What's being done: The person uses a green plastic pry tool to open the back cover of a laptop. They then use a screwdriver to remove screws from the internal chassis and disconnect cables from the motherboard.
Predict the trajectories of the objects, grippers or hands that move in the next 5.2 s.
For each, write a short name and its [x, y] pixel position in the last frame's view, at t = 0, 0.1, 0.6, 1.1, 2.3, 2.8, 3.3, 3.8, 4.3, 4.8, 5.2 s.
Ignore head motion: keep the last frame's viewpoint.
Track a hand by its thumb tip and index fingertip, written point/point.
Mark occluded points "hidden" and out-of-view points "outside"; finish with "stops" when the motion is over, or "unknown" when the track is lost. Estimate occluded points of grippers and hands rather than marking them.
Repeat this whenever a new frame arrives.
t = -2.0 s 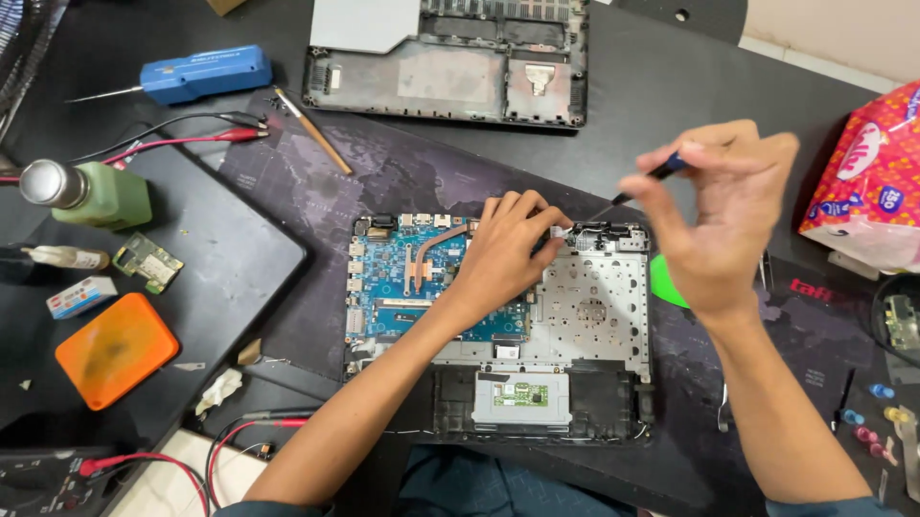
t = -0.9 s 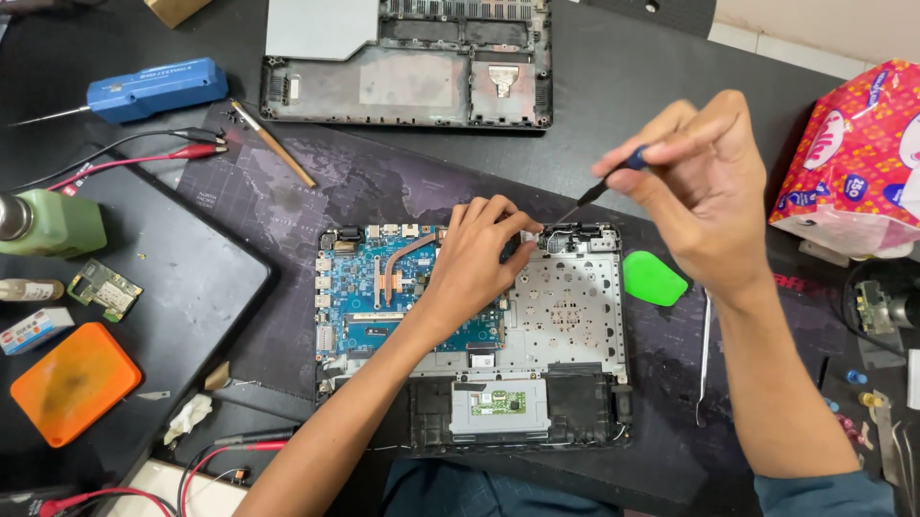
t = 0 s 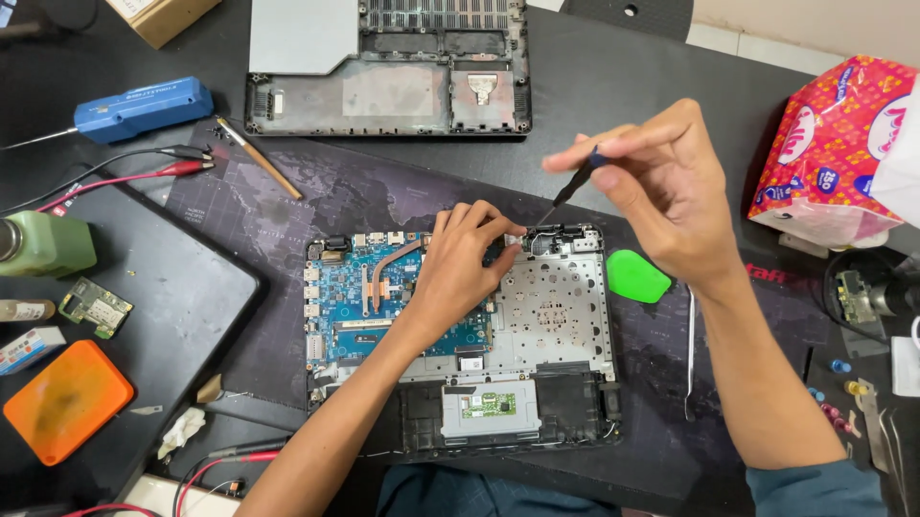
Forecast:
black precision screwdriver with blue cap: [565, 192] [568, 196] [576, 175] [607, 153] [622, 140] [555, 206] [541, 223] [560, 185] [544, 204] stops
small white wireless card: [515, 240] [515, 240] [515, 240] [515, 240] [515, 240] [515, 240] [523, 241] [520, 240] [518, 240] [429, 204] [360, 175]
left hand: [518, 251]/[517, 233] [517, 250]/[518, 233] [517, 249]/[517, 229] [504, 224]/[497, 221] [195, 149]/[203, 148] [370, 193]/[369, 176] [515, 254]/[512, 237] [515, 251]/[513, 235] [513, 251]/[510, 234] [493, 232]/[486, 224] [233, 195]/[215, 182]
right hand: [596, 174]/[620, 148] [576, 199]/[626, 155] [597, 159]/[646, 121] [646, 141]/[714, 102] [683, 120]/[687, 111] [536, 225]/[539, 192] [544, 239]/[541, 219] [558, 197]/[558, 174] [540, 252]/[540, 231] [513, 233]/[511, 217] [359, 175]/[347, 159]

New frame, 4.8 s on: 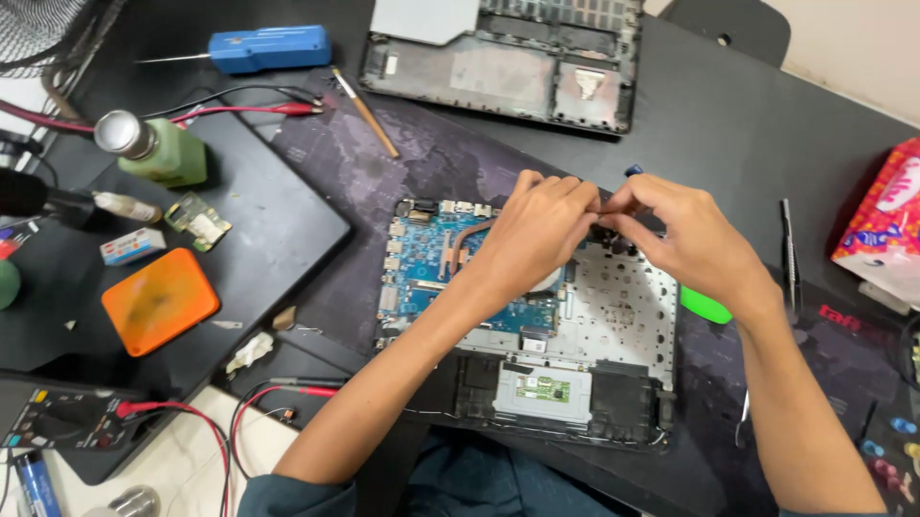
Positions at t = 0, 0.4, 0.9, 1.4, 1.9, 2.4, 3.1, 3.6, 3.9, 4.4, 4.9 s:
black precision screwdriver with blue cap: [635, 172] [635, 172] [635, 172] [635, 172] [635, 172] [656, 180] [763, 142] [676, 199] [660, 201] [669, 200] [659, 199]
small white wireless card: [525, 185] [464, 145] [341, 114] [341, 101] [351, 106] stops
left hand: [592, 220]/[588, 210] [357, 138]/[344, 123] [293, 125]/[275, 111] [289, 131]/[269, 112] [309, 128]/[290, 111] [512, 198]/[508, 179] [549, 230]/[559, 212] [544, 226]/[559, 208] [545, 226]/[559, 208] [609, 226]/[626, 202] [609, 227]/[632, 198]
right hand: [614, 223]/[615, 208] [471, 142]/[462, 125] [339, 113]/[344, 111] [343, 97]/[345, 95] [375, 86]/[385, 88] [653, 198]/[652, 192] [746, 164]/[756, 136] [653, 218]/[737, 176] [645, 221]/[717, 174] [638, 221]/[712, 187] [639, 221]/[708, 180]

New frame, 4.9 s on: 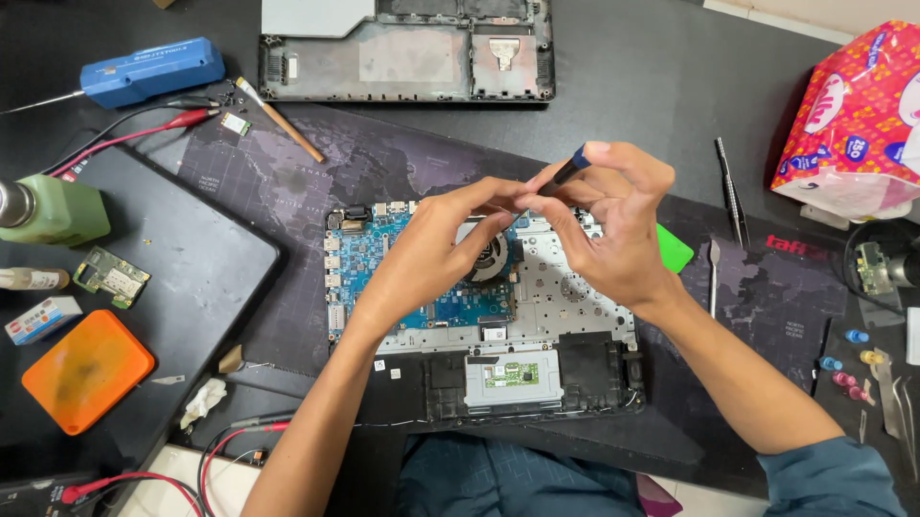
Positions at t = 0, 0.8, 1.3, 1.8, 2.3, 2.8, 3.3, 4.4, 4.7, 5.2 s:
black precision screwdriver with blue cap: [552, 182] [549, 182] [527, 185] [539, 177] [531, 172] [588, 138] [574, 109] [571, 109] [581, 103] [484, 247]
left hand: [513, 218]/[530, 183] [509, 218]/[533, 179] [535, 214]/[521, 185] [539, 217]/[511, 195] [528, 235]/[500, 194] [483, 221]/[480, 210] [367, 179]/[362, 173] [216, 125]/[207, 122] [228, 114]/[210, 108] [407, 240]/[412, 224]
right hand: [544, 203]/[595, 154] [521, 211]/[593, 161] [531, 201]/[554, 170] [520, 205]/[519, 184] [520, 199]/[510, 168] [618, 117]/[625, 97] [617, 76]/[632, 64] [596, 88]/[613, 74] [603, 84]/[622, 67] [498, 250]/[529, 218]

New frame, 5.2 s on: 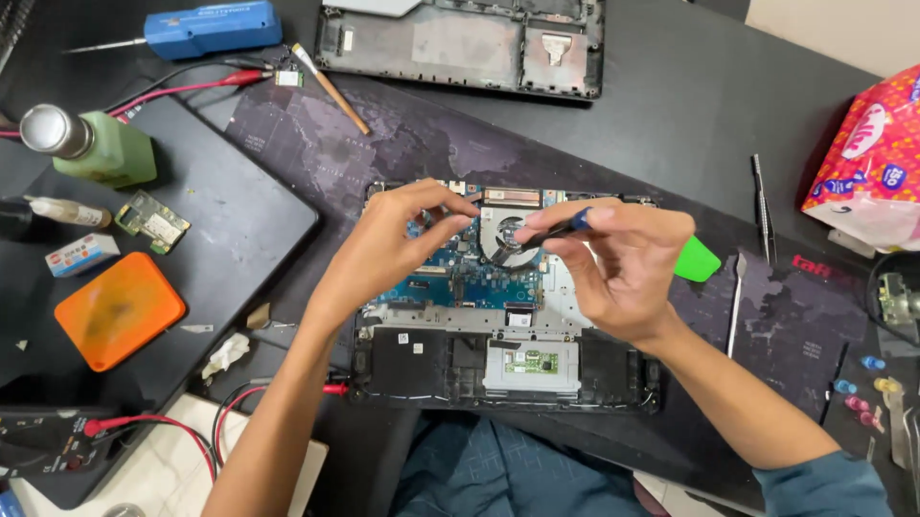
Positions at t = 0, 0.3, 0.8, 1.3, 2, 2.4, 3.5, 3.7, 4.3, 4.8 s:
black precision screwdriver with blue cap: [546, 234] [536, 233] [548, 225] [569, 153] [564, 167] stops
dark metal tweezers: [763, 210] [763, 210] [763, 210] [763, 210] [791, 201] [772, 201] [615, 279] [613, 279] stops
left hand: [463, 220]/[468, 206] [468, 234]/[477, 222] [504, 260]/[514, 233] [481, 211]/[488, 177] [554, 280]/[557, 269] [571, 273]/[574, 263] [535, 287]/[539, 269] stops
right hand: [559, 240]/[604, 209] [555, 232]/[599, 205] [562, 220]/[628, 186] [574, 158]/[576, 150] [777, 231]/[800, 209] [764, 236]/[781, 213] [582, 295]/[599, 275] [579, 295]/[595, 275] [578, 294]/[586, 283] [577, 293]/[583, 282]

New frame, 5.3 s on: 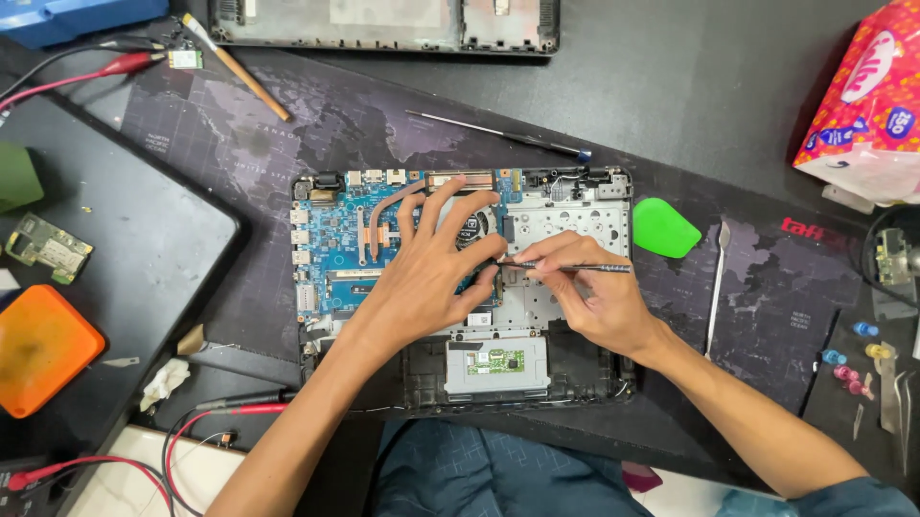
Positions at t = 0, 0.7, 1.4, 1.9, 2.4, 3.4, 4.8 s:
laptop cooling fan: [469, 224] [469, 224] [473, 228] [477, 235] [493, 244] [323, 88] [333, 108]
dark metal tweezers: [563, 266] [564, 265] [698, 153] [699, 209] stops
left hand: [490, 275]/[494, 254] [490, 276]/[494, 255] [478, 279]/[491, 224] [466, 270]/[488, 230] [483, 272]/[474, 261] [246, 204]/[229, 186] [334, 266]/[321, 230]
right hand: [539, 271]/[542, 265] [539, 270]/[540, 264] [689, 194]/[700, 163] [636, 225]/[651, 186] [532, 249]/[520, 226] [356, 84]/[353, 41] [626, 296]/[630, 273]

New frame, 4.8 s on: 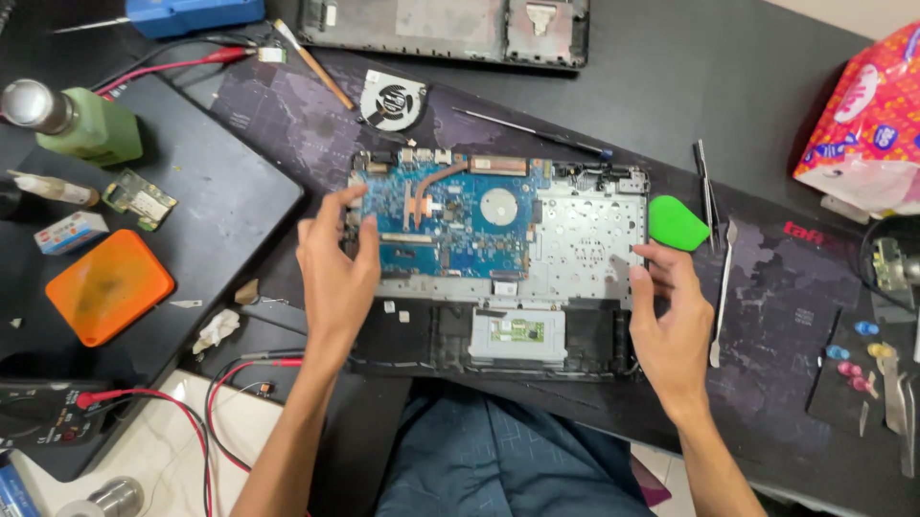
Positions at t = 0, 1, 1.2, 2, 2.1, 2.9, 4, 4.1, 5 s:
black precision screwdriver with blue cap: [533, 132] [533, 132] [543, 113] [629, 39] [567, 56] [311, 47] [294, 22] [292, 11] [295, 35]
open laptop chassis with blue motherboard: [499, 267] [489, 250] stops
left hand: [373, 222]/[364, 190] [385, 202]/[378, 170] [367, 204]/[362, 170] [281, 207]/[288, 179] [276, 205]/[283, 178] [288, 201]/[295, 178] [345, 68]/[356, 45] [356, 67]/[341, 65] [373, 89]/[328, 69]
right hand: [639, 270]/[643, 250] [658, 195]/[666, 176] [623, 133]/[623, 116] [675, 39]/[684, 21] [618, 30]/outside [329, 44]/outside [310, 11]/outside [296, 43]/outside [310, 39]/outside

